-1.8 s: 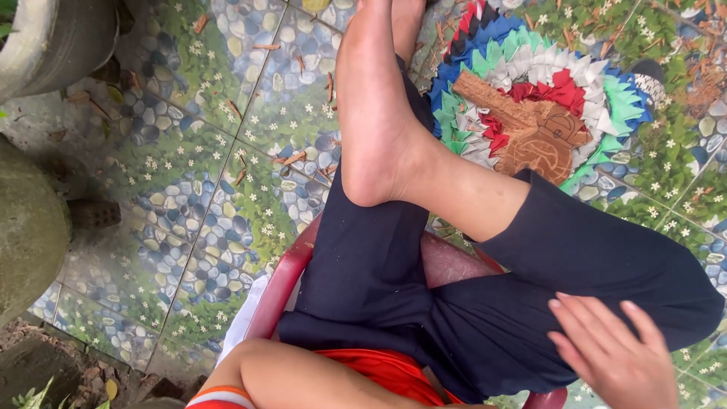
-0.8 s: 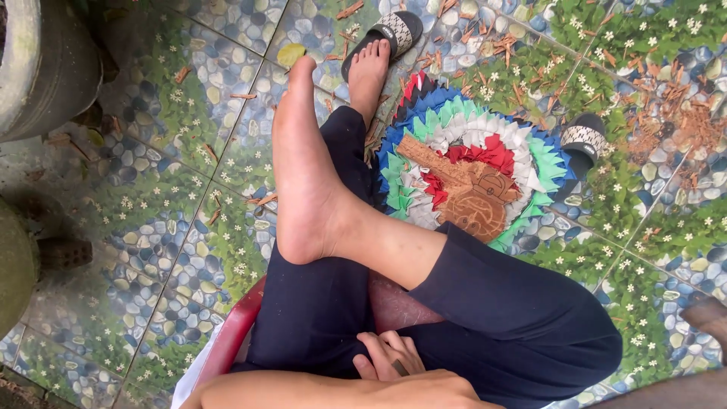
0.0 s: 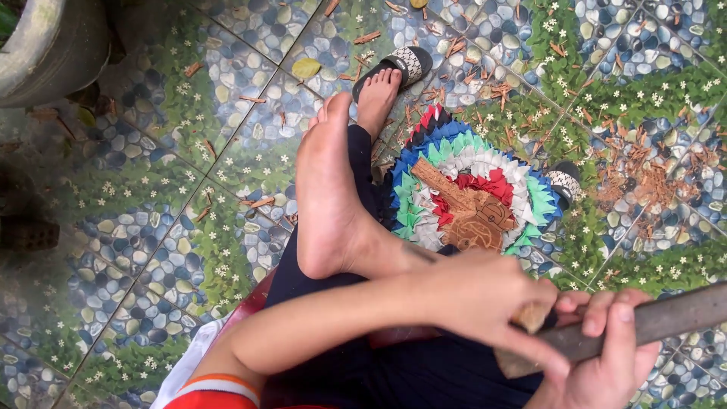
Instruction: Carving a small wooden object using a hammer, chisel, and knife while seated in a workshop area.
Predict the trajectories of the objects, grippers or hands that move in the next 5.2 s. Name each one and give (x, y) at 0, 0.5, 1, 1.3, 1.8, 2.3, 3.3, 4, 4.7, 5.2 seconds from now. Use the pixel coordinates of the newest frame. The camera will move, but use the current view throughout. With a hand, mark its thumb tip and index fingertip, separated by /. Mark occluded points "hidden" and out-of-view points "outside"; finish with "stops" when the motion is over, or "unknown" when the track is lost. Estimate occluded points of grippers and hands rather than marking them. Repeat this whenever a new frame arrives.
claw hammer with wooden handle: (665, 318) (591, 247) (587, 246) (584, 244) (622, 269) (618, 342) (543, 260) (514, 261) (565, 226) (537, 168)
chisel with wooden handle: (488, 295) (482, 159) (481, 160) (478, 165) (483, 165) (476, 177) (470, 177) (469, 178) (469, 166) (478, 128)
left hand: (556, 363)/(527, 311) (533, 147)/(495, 163) (532, 155)/(486, 166) (530, 158)/(484, 168) (532, 166)/(487, 174) (517, 182)/(485, 185) (507, 185)/(485, 188) (500, 186)/(475, 184) (504, 170)/(478, 174) (513, 123)/(486, 146)
right hand: (440, 220)/(444, 201) (561, 244)/(557, 254) (559, 243)/(556, 250) (558, 242)/(554, 252) (570, 285)/(553, 288) (526, 334)/(528, 355) (475, 296)/(476, 304) (452, 292)/(458, 311) (512, 240)/(514, 254) (504, 174)/(499, 185)

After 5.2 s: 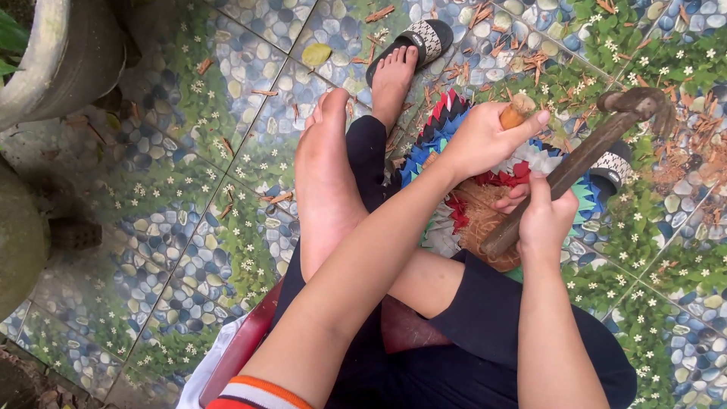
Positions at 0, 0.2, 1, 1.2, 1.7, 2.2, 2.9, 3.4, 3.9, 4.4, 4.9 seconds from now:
claw hammer with wooden handle: (574, 168) (573, 171) (567, 176) (567, 175) (563, 178) (564, 176) (490, 281) (638, 380) (608, 373) outside (500, 292)
chisel with wooden handle: (500, 128) (500, 121) (471, 148) (467, 156) (467, 167) (473, 171) (468, 175) (457, 183) (458, 183) (461, 180) (462, 178)
left hand: (543, 122)/(510, 148) (540, 104)/(511, 127) (531, 127)/(493, 158) (526, 138)/(485, 169) (518, 149)/(484, 178) (522, 163)/(486, 187) (505, 174)/(470, 187) (511, 175)/(474, 194) (511, 177)/(476, 195) (513, 179)/(478, 193) (515, 181)/(481, 193)
right hand: (534, 175)/(528, 187) (535, 175)/(527, 187) (533, 176)/(521, 190) (533, 177)/(521, 192) (532, 177)/(516, 195) (529, 178)/(513, 198) (459, 319)/(470, 343) (522, 395)/(525, 401) (495, 392)/(497, 399) (510, 400)/outside (462, 326)/(466, 342)

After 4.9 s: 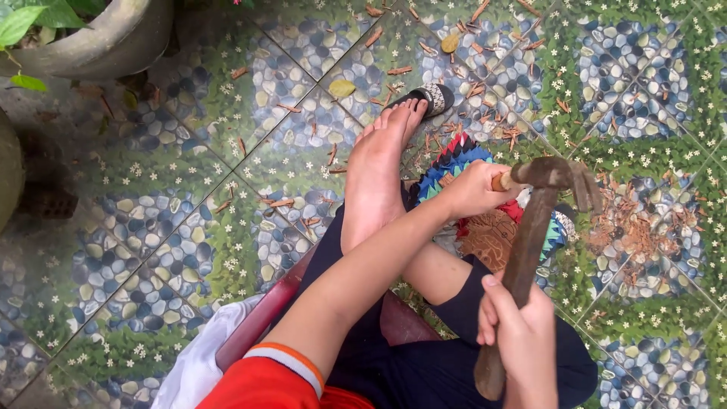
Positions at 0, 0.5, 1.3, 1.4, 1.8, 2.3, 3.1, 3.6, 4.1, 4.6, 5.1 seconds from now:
claw hammer with wooden handle: (524, 256) (538, 259) (548, 213) (547, 212) (547, 212) (546, 212) (545, 215) (544, 214) (542, 207) stops
chisel with wooden handle: (486, 186) (485, 193) (478, 154) (481, 155) (482, 163) (433, 189) (430, 187) (436, 186) (440, 180) (458, 168) (442, 154)
left hand: (526, 192)/(499, 199) (515, 201)/(502, 209) (508, 144)/(493, 161) (514, 148)/(497, 163) (532, 174)/(515, 163) (461, 196)/(450, 186) (453, 189)/(456, 182) (453, 190)/(455, 193) (460, 190)/(460, 189) (477, 191)/(470, 186) (458, 166)/(456, 164)
right hand: (493, 283)/(494, 296) (490, 283)/(492, 295) (525, 212)/(518, 220) (526, 212)/(518, 220) (528, 211)/(519, 218) (527, 210)/(517, 218) (527, 210)/(516, 218) (526, 209)/(518, 216) (520, 207)/(515, 213) stops

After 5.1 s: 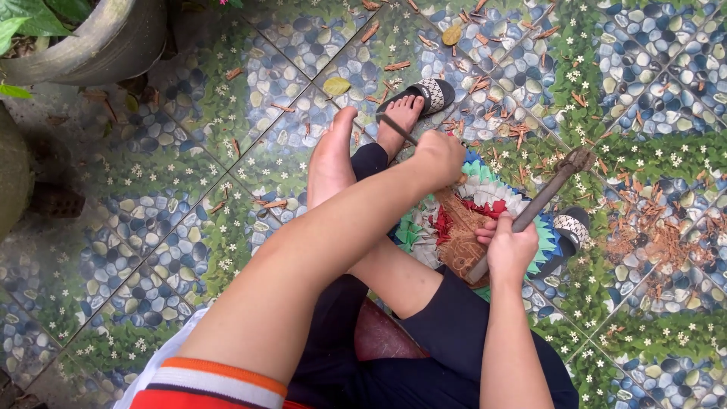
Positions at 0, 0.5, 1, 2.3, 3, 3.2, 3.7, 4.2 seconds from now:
chisel with wooden handle: (428, 152) (428, 179) (522, 127) (493, 153) (427, 200) (425, 203) (439, 204) (421, 198)
left hand: (445, 166)/(444, 163) (454, 194)/(446, 186) (575, 150)/(550, 151) (553, 146)/(513, 167) (447, 205)/(451, 206) (447, 210)/(450, 208) (470, 212)/(469, 202) (444, 204)/(447, 202)

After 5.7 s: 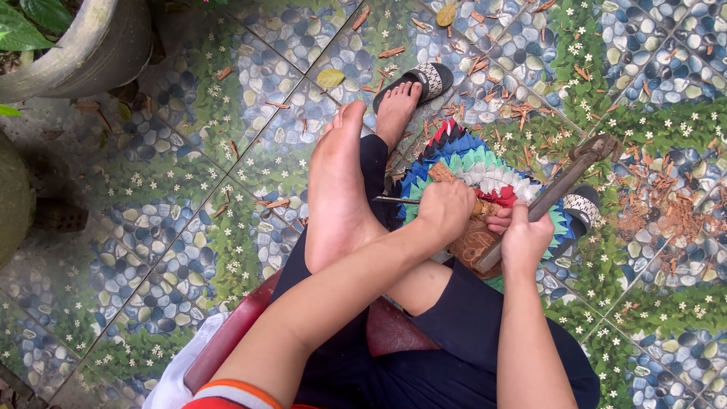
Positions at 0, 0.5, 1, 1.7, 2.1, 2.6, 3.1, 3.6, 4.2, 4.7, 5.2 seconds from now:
claw hammer with wooden handle: (548, 200) (546, 201) (547, 202) (543, 203) (544, 202) (544, 202) (547, 201) (545, 203) (543, 203) (545, 209) (582, 224)
chisel with wooden handle: (436, 204) (434, 206) (435, 205) (435, 202) (434, 180) (428, 192) (438, 201) (440, 203) (495, 133) (436, 177) (446, 169)
carved wooden piece: (473, 231) (473, 231) (473, 231) (473, 231) (473, 231) (473, 231) (473, 231) (473, 231) (473, 231) (473, 231) (487, 218)
left hand: (462, 203)/(462, 207) (459, 204)/(461, 208) (462, 208)/(461, 202) (459, 206)/(458, 200) (461, 186)/(456, 177) (452, 198)/(450, 189) (459, 202)/(462, 204) (471, 211)/(465, 198) (546, 130)/(557, 93) (464, 197)/(465, 186) (470, 188)/(481, 171)
right hand: (521, 202)/(514, 207) (521, 203)/(514, 207) (521, 203)/(515, 207) (520, 202)/(514, 207) (520, 202)/(513, 207) (521, 203)/(515, 207) (520, 203)/(514, 208) (519, 204)/(513, 209) (519, 204)/(515, 207) (522, 207)/(516, 213) (553, 215)/(549, 221)

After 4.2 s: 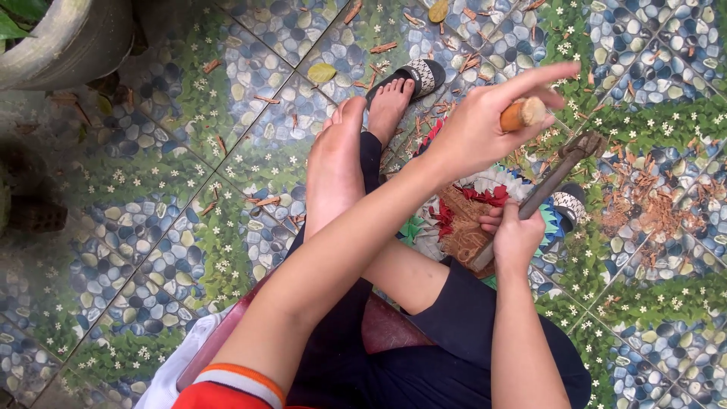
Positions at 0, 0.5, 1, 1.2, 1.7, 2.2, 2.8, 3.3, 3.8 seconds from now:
claw hammer with wooden handle: (536, 200) (538, 206) (573, 220) (581, 225) (577, 225) (575, 228) (557, 210) stops
chisel with wooden handle: (494, 131) (430, 173) (441, 166) (431, 160) (433, 161) (430, 168) (467, 145) (505, 171) (520, 198)
carved wooden piece: (467, 224) (467, 224) (482, 215) (501, 191) (487, 216) (487, 216) (492, 214) (499, 223) (499, 223)
left hand: (545, 129)/(557, 92) (457, 194)/(458, 182) (465, 185)/(476, 167) (458, 173)/(464, 163) (451, 187)/(462, 182) (452, 188)/(463, 182) (517, 137)/(488, 161) (559, 166)/(514, 189) (574, 198)/(527, 210)
right hand: (512, 201)/(508, 204) (516, 204)/(509, 209) (545, 212)/(541, 218) (552, 215)/(546, 222) (552, 215)/(550, 221) (553, 216)/(550, 222) (531, 205)/(525, 212) (526, 204)/(521, 211) (526, 199)/(523, 204)

